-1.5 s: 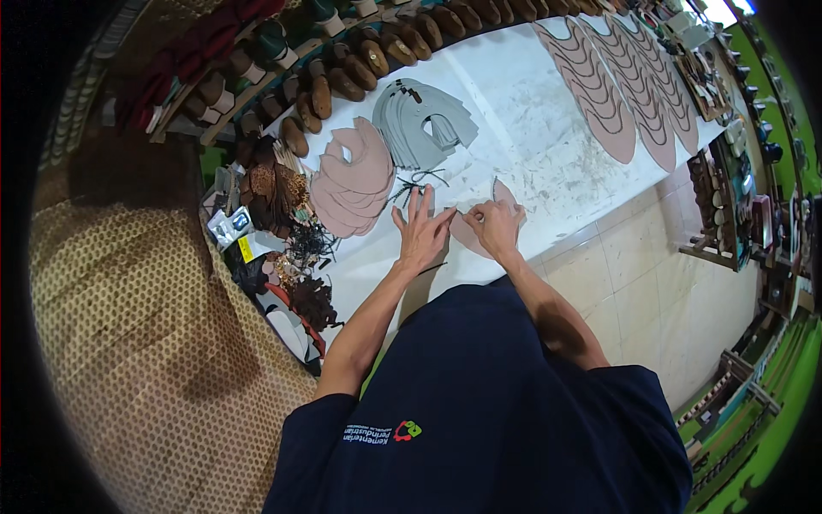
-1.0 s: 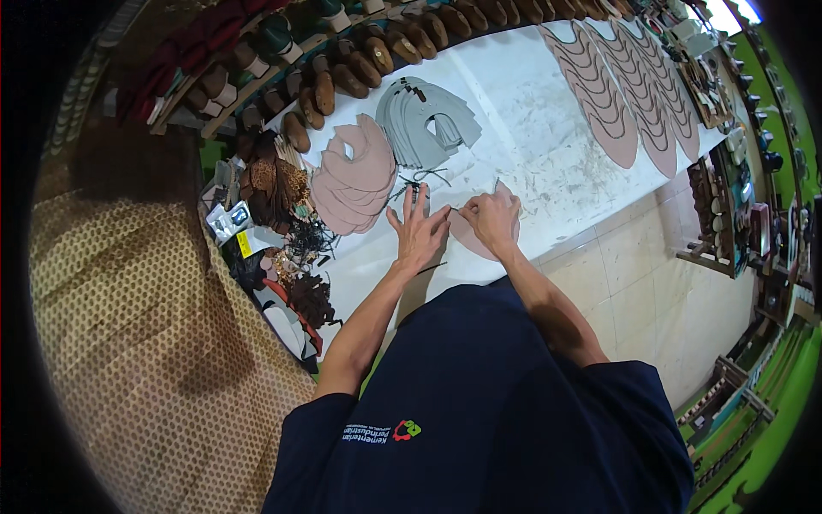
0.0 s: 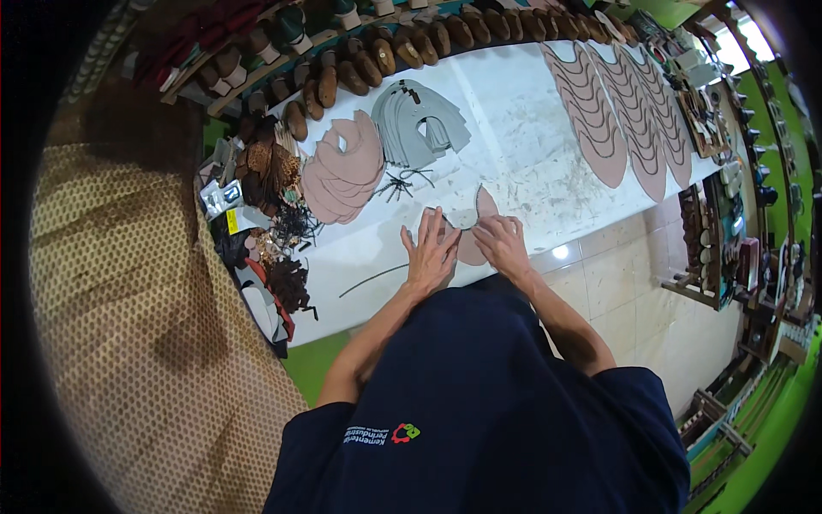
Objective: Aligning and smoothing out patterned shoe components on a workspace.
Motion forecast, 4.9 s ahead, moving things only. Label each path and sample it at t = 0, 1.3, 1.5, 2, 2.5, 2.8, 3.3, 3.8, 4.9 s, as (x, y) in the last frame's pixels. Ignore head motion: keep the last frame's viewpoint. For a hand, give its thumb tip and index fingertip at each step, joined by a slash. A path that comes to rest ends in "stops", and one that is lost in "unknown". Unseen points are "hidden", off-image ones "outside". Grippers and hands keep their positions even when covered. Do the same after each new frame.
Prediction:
pink shoe upper with black trim: (471, 248) (468, 252) (463, 252) (461, 251) (460, 250) (466, 245) (470, 244) (471, 245) (554, 240)
left hand: (453, 248)/(459, 231) (451, 246)/(441, 217) (447, 241)/(440, 215) (447, 240)/(441, 215) (445, 242)/(435, 208) (445, 242)/(432, 208) (446, 243)/(426, 205) (439, 243)/(427, 236) (525, 236)/(515, 237)
right hand: (480, 242)/(476, 230) (457, 233)/(459, 227) (453, 230)/(457, 228) (453, 227)/(456, 227) (456, 240)/(454, 230) (471, 220)/(470, 202) (481, 200)/(480, 185) (491, 213)/(497, 207) (579, 211)/(578, 209)

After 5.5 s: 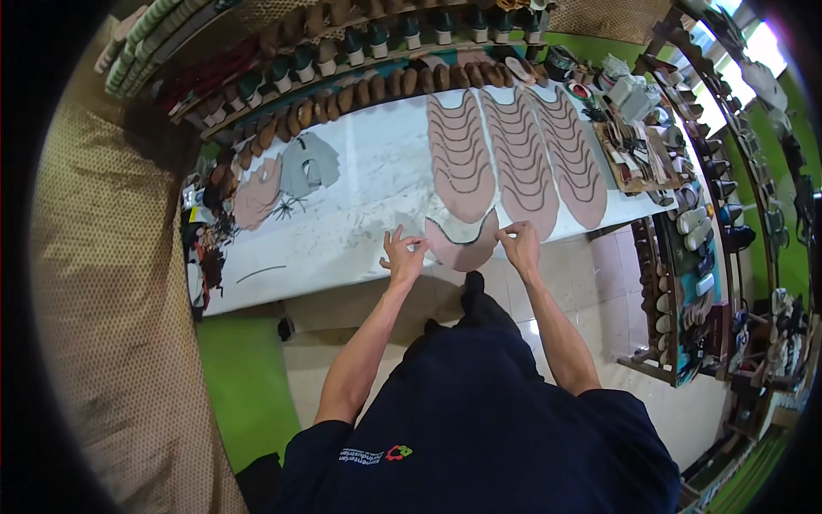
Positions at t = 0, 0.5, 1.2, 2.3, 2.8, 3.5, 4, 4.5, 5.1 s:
pink shoe upper with black trim: (462, 256) (471, 230) (473, 227) (472, 225) (470, 228) (476, 222) stops
left hand: (431, 243)/(426, 244) (439, 218)/(435, 217) (438, 215)/(434, 217) (469, 240)/(449, 218) (437, 256)/(415, 232) (428, 255)/(400, 233) (418, 260)/(387, 240) (398, 256)/(367, 238) (306, 245)/(286, 228)
right hand: (497, 233)/(503, 233) (497, 207)/(501, 205) (495, 205)/(499, 206) (479, 229)/(488, 204) (457, 224)/(465, 193) (448, 171)/(456, 146) (445, 146)/(454, 127) (418, 144)/(419, 131) (305, 206)/(306, 204)

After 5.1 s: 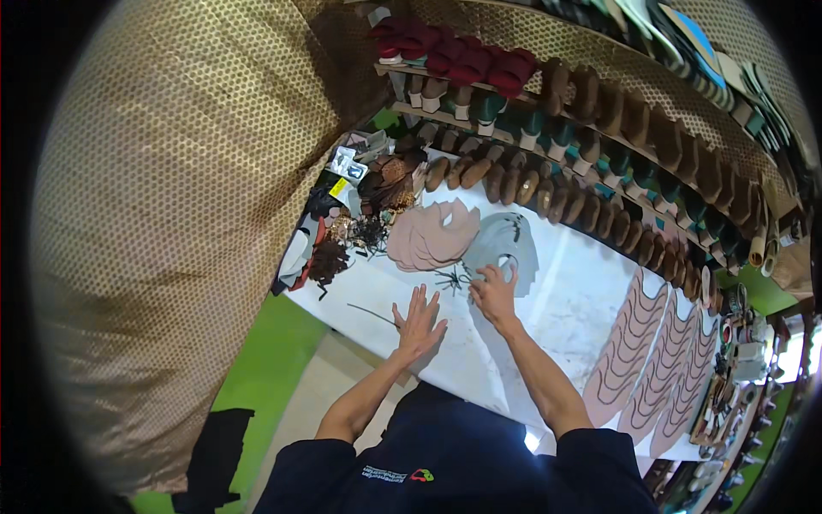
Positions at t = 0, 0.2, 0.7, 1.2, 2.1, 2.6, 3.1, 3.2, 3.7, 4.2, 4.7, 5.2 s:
pink U-shaped shoe upper: hidden hidden (438, 230) (453, 197) (456, 350) (461, 359) stops
thin black trim strip: (376, 315) (376, 315) (376, 315) (376, 315) (376, 315) (388, 314) (386, 316) (384, 316) (386, 317) (453, 360) (476, 373) (459, 359)
left hand: (447, 324)/(438, 293) (428, 311)/(425, 284) (429, 290)/(430, 267) (449, 272)/(449, 256) (380, 296)/(375, 271) (354, 315)/(353, 301) (351, 310)/(352, 300) (352, 310)/(353, 301) (353, 308)/(352, 308) (420, 335)/(417, 333) (445, 349)/(439, 346) (439, 337)/(441, 332)
right hand: (471, 289)/(473, 285) (451, 273)/(452, 271) (453, 253)/(455, 251) (475, 189)/(477, 185) (474, 376)/(472, 369) (460, 374)/(462, 371) (424, 349)/(428, 345) (421, 345)/(425, 341) (422, 338)/(427, 335) (492, 390)/(495, 390) (510, 401)/(512, 403) (476, 372)/(482, 370)

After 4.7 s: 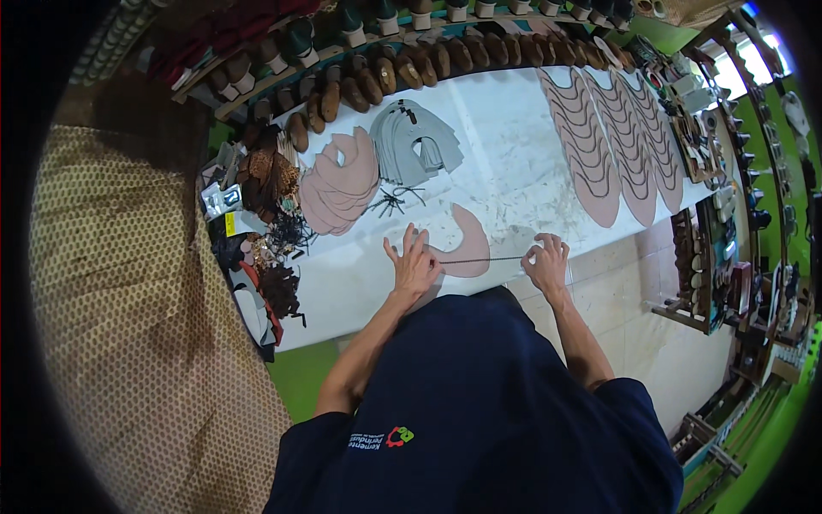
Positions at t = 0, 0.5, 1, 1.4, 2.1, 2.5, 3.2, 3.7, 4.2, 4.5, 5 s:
pink U-shaped shoe upper: (469, 257) (469, 257) (458, 255) (458, 252) (458, 252) (458, 252) (451, 261) stops
thin black trim strip: (482, 260) (458, 261) (470, 258) (462, 252) (460, 252) (460, 252) (454, 249) stops
left hand: (438, 265)/(430, 267) (424, 260)/(421, 255) (414, 268)/(417, 252) (414, 266)/(418, 251) (415, 268)/(417, 252) (414, 265)/(418, 246) (417, 265)/(417, 248) (419, 266)/(421, 246) (420, 263)/(421, 245) stops
right hand: (528, 258)/(531, 257) (481, 259)/(484, 254) (440, 267)/(440, 262) (425, 249)/(425, 245) (424, 246)/(423, 243) (423, 246)/(425, 243) (443, 250)/(446, 245) stops

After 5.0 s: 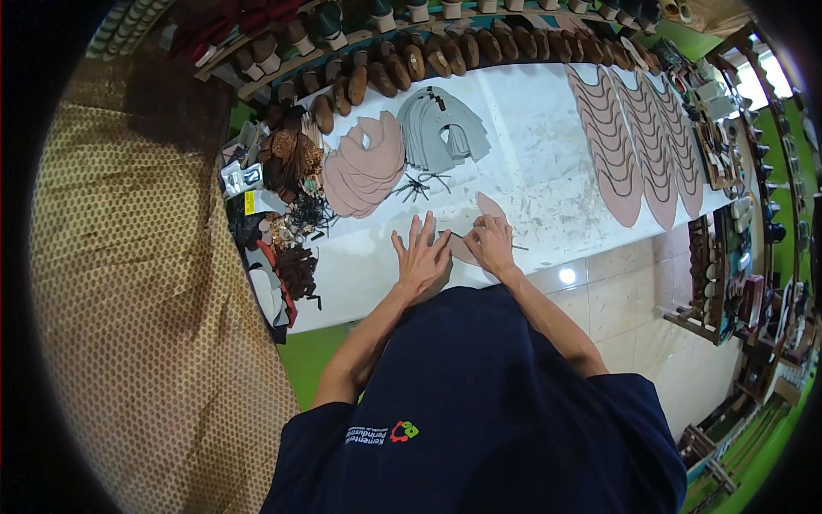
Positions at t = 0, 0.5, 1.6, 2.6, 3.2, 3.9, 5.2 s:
left hand: (446, 251)/(448, 232) (447, 250)/(449, 232) (449, 252)/(454, 236) (451, 255)/(460, 238) (455, 255)/(461, 238) (455, 257)/(463, 241) (461, 256)/(468, 241)
right hand: (467, 238)/(471, 238) (466, 239)/(472, 239) (469, 244)/(473, 243) (469, 242)/(471, 241) (483, 250)/(485, 245) (489, 247)/(492, 244) (487, 237)/(492, 234)

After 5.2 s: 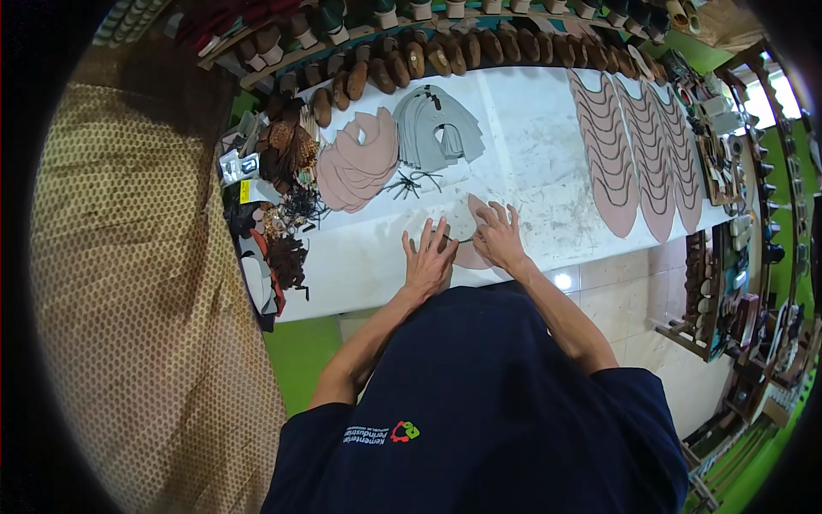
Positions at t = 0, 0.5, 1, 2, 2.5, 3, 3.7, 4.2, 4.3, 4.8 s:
pink U-shaped shoe upper: (470, 256) (473, 256) (479, 256) (481, 252) (484, 249) stops
left hand: (450, 256)/(457, 241) (451, 259)/(462, 242) (462, 261)/(462, 243) (462, 261)/(467, 240) (471, 259)/(471, 234) (474, 258)/(472, 234) (476, 257)/(472, 233) (476, 255)/(475, 233) (477, 251)/(475, 232) (481, 250)/(478, 230)
right hand: (477, 238)/(482, 235) (476, 236)/(482, 235) (487, 249)/(492, 243) (484, 227)/(488, 223) (483, 224)/(487, 221) (485, 227)/(487, 220) (484, 217)/(487, 213) (484, 217)/(486, 212) stops

